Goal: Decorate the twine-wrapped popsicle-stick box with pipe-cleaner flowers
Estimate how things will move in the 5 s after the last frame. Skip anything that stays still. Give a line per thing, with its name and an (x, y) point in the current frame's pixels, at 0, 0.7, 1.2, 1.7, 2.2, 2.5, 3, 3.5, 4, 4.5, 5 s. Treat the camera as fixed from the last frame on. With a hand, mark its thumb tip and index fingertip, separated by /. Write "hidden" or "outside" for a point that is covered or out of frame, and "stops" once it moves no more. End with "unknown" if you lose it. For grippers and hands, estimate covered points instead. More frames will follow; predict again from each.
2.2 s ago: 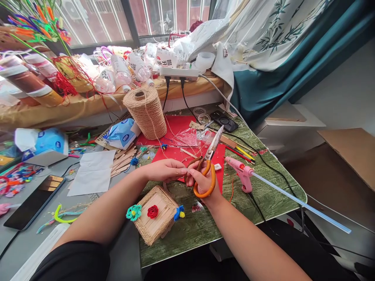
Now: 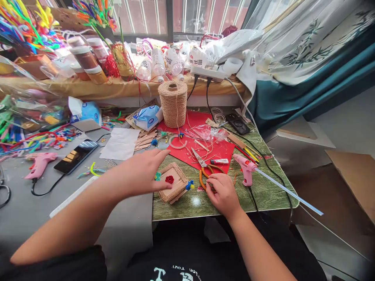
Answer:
twine-wrapped box with flowers: (172, 183) (173, 180) (170, 180) (172, 180) (174, 170) stops
left hand: (171, 186)/(173, 154) (164, 195)/(170, 162) (165, 199)/(162, 155) (163, 201)/(162, 156) (169, 186)/(161, 150) (170, 185)/(160, 149) (169, 184)/(160, 149) (169, 184)/(159, 149) (170, 185)/(161, 149) (166, 184)/(156, 147) (152, 161)/(150, 162)
right hand: (210, 185)/(206, 184) (206, 185)/(202, 180) (172, 181)/(168, 174) (187, 171)/(186, 169) (187, 187)/(189, 173) (190, 178)/(189, 177) (182, 174)/(187, 173) (191, 190)/(191, 181) (187, 181)/(189, 177) (189, 185)/(196, 174) (209, 185)/(210, 186)

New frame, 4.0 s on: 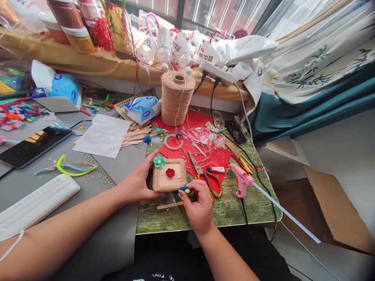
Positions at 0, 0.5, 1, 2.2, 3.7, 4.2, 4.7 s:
black smartphone: (36, 145) (36, 145) (36, 145) (36, 145) (42, 141) (51, 135) (103, 146)
left hand: (163, 194)/(156, 151) (159, 195)/(151, 149) (144, 165)/(142, 165) (173, 176)/(182, 168) (62, 145)/(41, 119) (48, 156)/(34, 136) (109, 157)/(104, 148)
right hand: (183, 191)/(186, 188) (185, 197)/(194, 185) (208, 199)/(209, 200) (214, 183)/(212, 181) (216, 185)/(215, 183) (215, 184)/(213, 182) (113, 247)/(123, 201)

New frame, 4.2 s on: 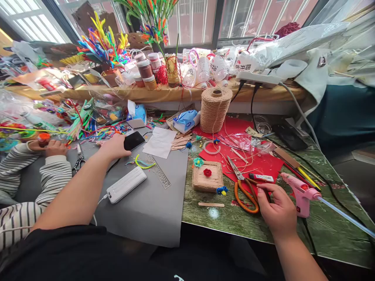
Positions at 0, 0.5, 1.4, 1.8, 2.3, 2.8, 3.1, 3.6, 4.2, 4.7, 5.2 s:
black smartphone: (132, 141) (159, 146) (166, 178) (168, 175) (169, 175) (182, 163) (182, 165) (184, 167) stops
left hand: (132, 153)/(127, 141) (168, 154)/(163, 148) (162, 172)/(169, 171) (164, 158)/(176, 163) (164, 159)/(180, 160) (176, 148)/(192, 152) (175, 150)/(190, 153) (176, 151)/(190, 153) (177, 152)/(191, 155) (179, 156)/(183, 147) (166, 148)/(184, 148)
right hand: (259, 189)/(257, 187) (172, 213)/(179, 182) (183, 171)/(166, 172) (172, 181)/(168, 177) (178, 177)/(169, 178) (184, 178)/(183, 169) (183, 178)/(181, 173) (184, 176)/(181, 175) (184, 174)/(181, 173) (183, 176)/(181, 173) (183, 177)/(180, 176)

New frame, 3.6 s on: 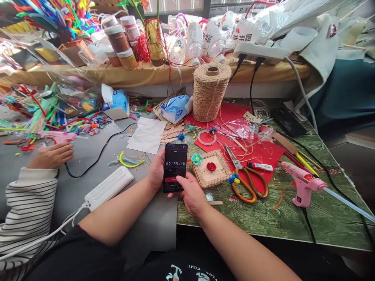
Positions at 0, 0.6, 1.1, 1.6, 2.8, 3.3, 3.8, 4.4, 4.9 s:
black smartphone: (175, 168) (175, 169) (173, 168) (174, 171) (171, 175) (171, 174) (171, 174) stops
left hand: (166, 146)/(182, 148) (166, 148)/(184, 150) (170, 152)/(174, 141) (151, 144)/(175, 142) (164, 149)/(176, 149) (163, 149)/(175, 148) (164, 149)/(175, 147) (166, 154)/(174, 139) (169, 159)/(175, 141)
right hand: (176, 175)/(173, 173) (177, 174)/(174, 171) (175, 176)/(172, 172) (175, 177)/(172, 175) (179, 175)/(167, 176) (174, 191)/(169, 176) (176, 185)/(169, 173) (184, 169)/(168, 172) (184, 171)/(168, 173)

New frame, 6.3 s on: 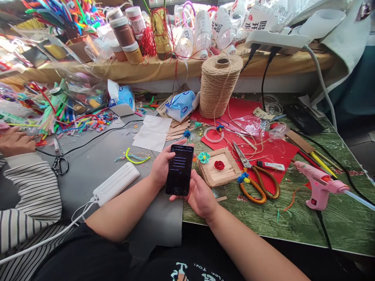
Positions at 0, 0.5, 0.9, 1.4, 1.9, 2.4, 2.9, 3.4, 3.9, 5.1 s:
left hand: (176, 154)/(185, 140) (179, 163)/(187, 142) (179, 161)/(186, 143) (179, 160)/(186, 144) (174, 151)/(185, 144) (170, 146)/(186, 142) stops

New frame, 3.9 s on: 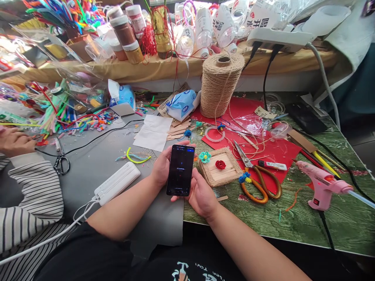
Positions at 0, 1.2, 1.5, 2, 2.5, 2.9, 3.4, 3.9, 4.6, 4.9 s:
black smartphone: (180, 170) (181, 170) (181, 170) (181, 170) (179, 169) (162, 151) (147, 132) (137, 128) (141, 129) (141, 129)
left hand: (172, 145)/(188, 142) (172, 145)/(189, 142) (181, 158)/(189, 142) (181, 154)/(189, 143) (170, 143)/(192, 149) (147, 134)/(165, 131) (134, 106)/(155, 112) (133, 103)/(138, 111) (208, 147)/(210, 145) (209, 196)/(224, 163)
right hand: (191, 167)/(176, 170) (192, 166)/(174, 170) (192, 166)/(175, 169) (191, 166)/(175, 169) (196, 165)/(179, 164) (174, 188)/(169, 188) (179, 186)/(178, 195) (174, 203)/(174, 197) (190, 205)/(181, 206) (277, 197)/(275, 190)

